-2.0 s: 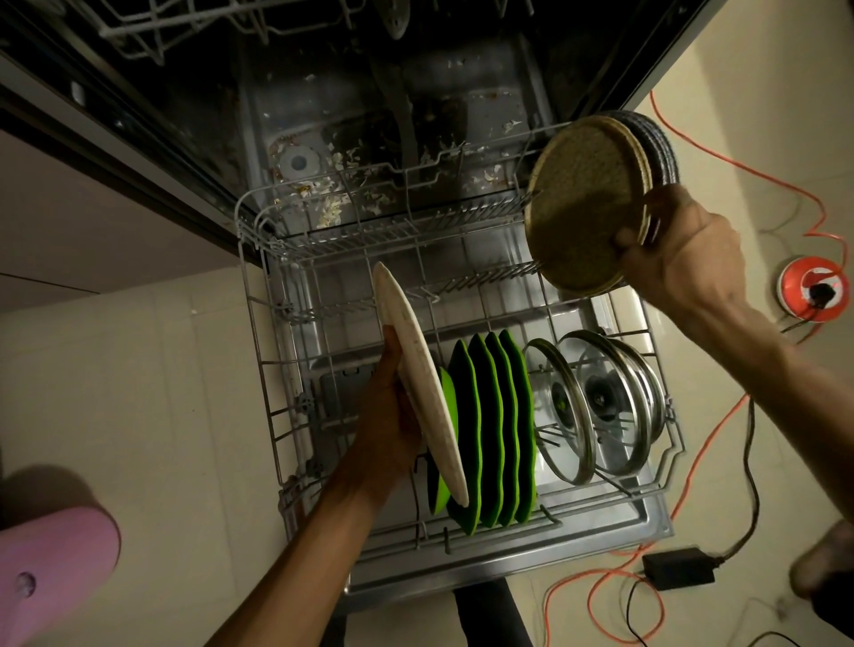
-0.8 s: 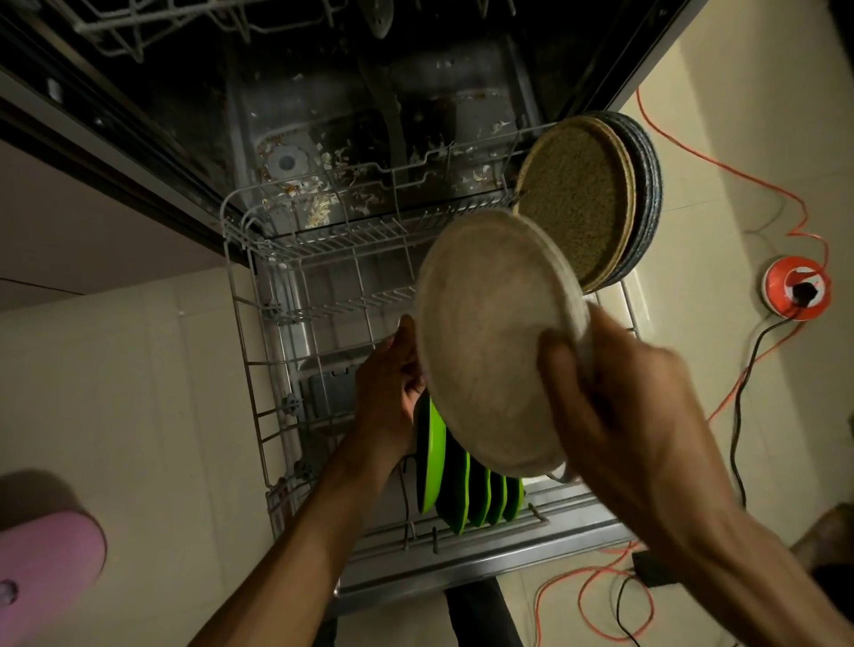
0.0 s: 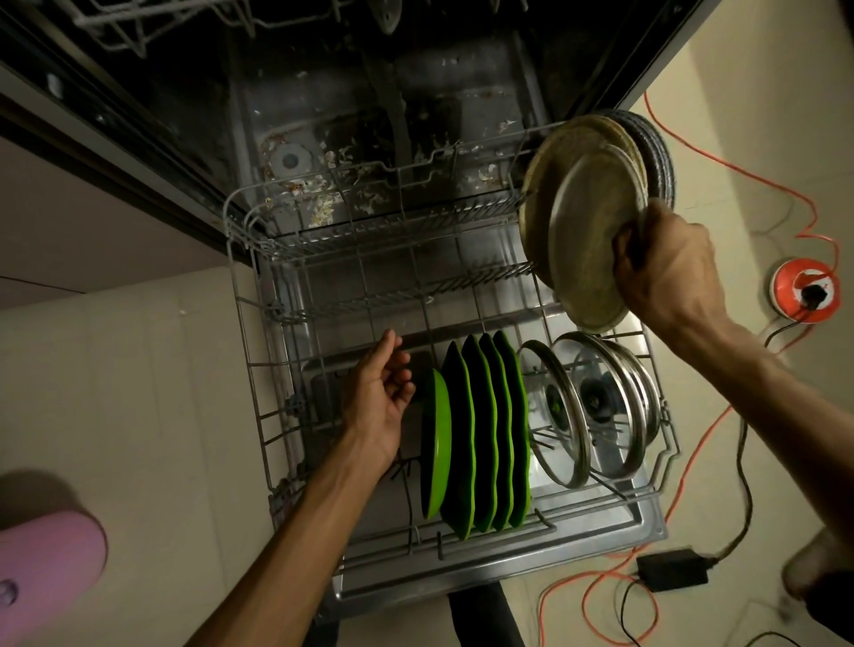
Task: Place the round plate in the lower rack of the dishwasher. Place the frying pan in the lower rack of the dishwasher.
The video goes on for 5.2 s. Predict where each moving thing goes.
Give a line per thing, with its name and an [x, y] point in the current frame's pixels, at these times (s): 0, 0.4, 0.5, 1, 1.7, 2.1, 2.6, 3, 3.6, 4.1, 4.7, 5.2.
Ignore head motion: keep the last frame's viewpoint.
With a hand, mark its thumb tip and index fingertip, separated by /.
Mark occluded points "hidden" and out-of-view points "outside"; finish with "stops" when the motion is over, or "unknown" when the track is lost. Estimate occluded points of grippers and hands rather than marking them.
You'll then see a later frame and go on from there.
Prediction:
round off-white plate: [596, 240] [576, 246] [567, 246] [559, 242] [563, 224] [556, 215] stops
left hand: [395, 337]/[405, 341] [393, 339]/[402, 343] [393, 339]/[401, 344] [391, 342]/[399, 347] [393, 343]/[401, 348] [397, 341]/[403, 346] [415, 346]/[420, 351] [405, 330]/[375, 295] [233, 328]/[158, 206] unknown
right hand: [624, 231]/[625, 222] [602, 233]/[602, 223] [594, 231]/[596, 223] [581, 221]/[582, 215] [599, 220]/[611, 187] [604, 221]/[609, 186] [567, 276]/[582, 250] [442, 310]/[463, 268] [212, 294]/[297, 211] unknown

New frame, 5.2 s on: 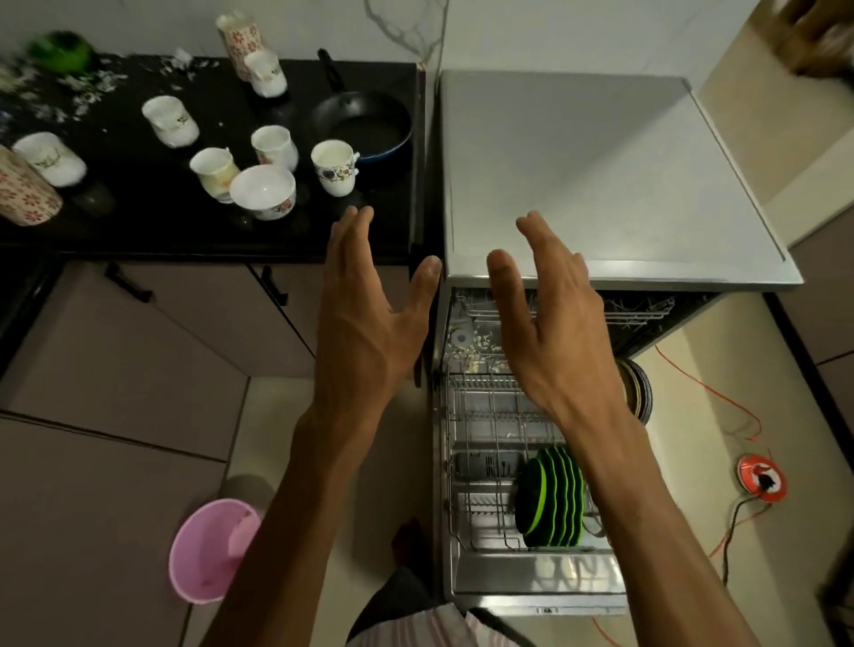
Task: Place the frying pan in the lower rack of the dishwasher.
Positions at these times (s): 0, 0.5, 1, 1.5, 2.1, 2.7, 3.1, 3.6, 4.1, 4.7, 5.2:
black and blue frying pan: [360, 128] [360, 128] [360, 128] [360, 128] [360, 128] [360, 128] [360, 128] [361, 119] [371, 69] [343, 115] [311, 168]
left hand: [435, 259]/[364, 203] [408, 253]/[328, 189] [286, 176]/[233, 118] [260, 132]/[221, 88] [307, 64]/[277, 40] [292, 51]/[273, 30] [311, 70]/[295, 61] [300, 53]/[284, 48] [326, 64]/[321, 66] [289, 99]/[298, 95] [227, 103]/[257, 109]
right hand: [499, 259]/[520, 217] [455, 246]/[482, 193] [317, 161]/[365, 126] [285, 112]/[333, 94] [322, 40]/[356, 35] [361, 70]/[385, 82] [389, 124]/[411, 126] [405, 128]/[398, 136] [410, 98]/[399, 106] [408, 86]/[400, 99] [381, 159]/[363, 162]

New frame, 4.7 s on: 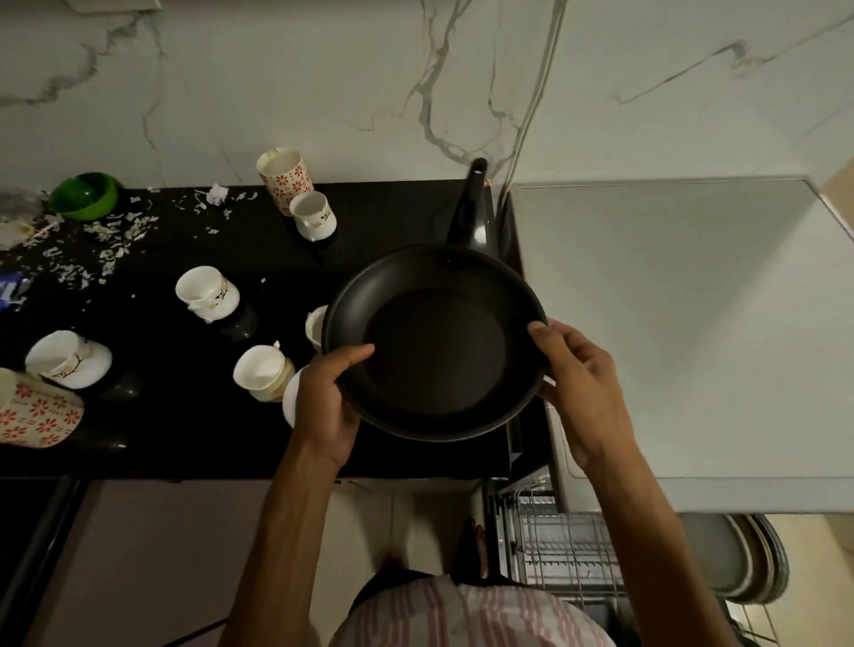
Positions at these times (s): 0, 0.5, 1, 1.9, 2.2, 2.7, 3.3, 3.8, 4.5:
black and blue frying pan: [435, 341] [407, 467] [442, 538] outside outside outside outside [609, 529] [574, 504]
left hand: [371, 348]/[379, 330] [303, 430]/[338, 405] [356, 570]/[377, 507] outside outside outside [601, 646]/[610, 641] [560, 515]/[561, 530] [535, 503]/[537, 515]
right hand: [537, 328]/[518, 331] [515, 460]/[489, 466] [546, 598]/[540, 546] outside outside outside outside [679, 552]/[669, 533] [633, 507]/[623, 497]

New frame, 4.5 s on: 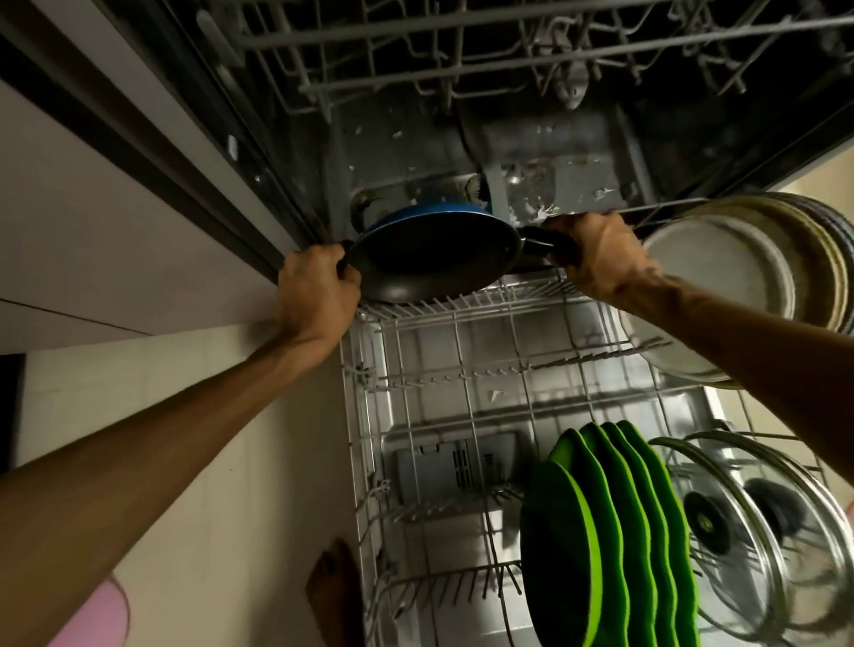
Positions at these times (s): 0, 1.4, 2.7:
black and blue frying pan: [432, 253] [440, 267] [510, 367]
left hand: [347, 262]/[345, 281] [437, 303]/[397, 248] outside/[560, 634]
right hand: [559, 250]/[541, 239] [535, 305]/[541, 274] outside/[658, 605]

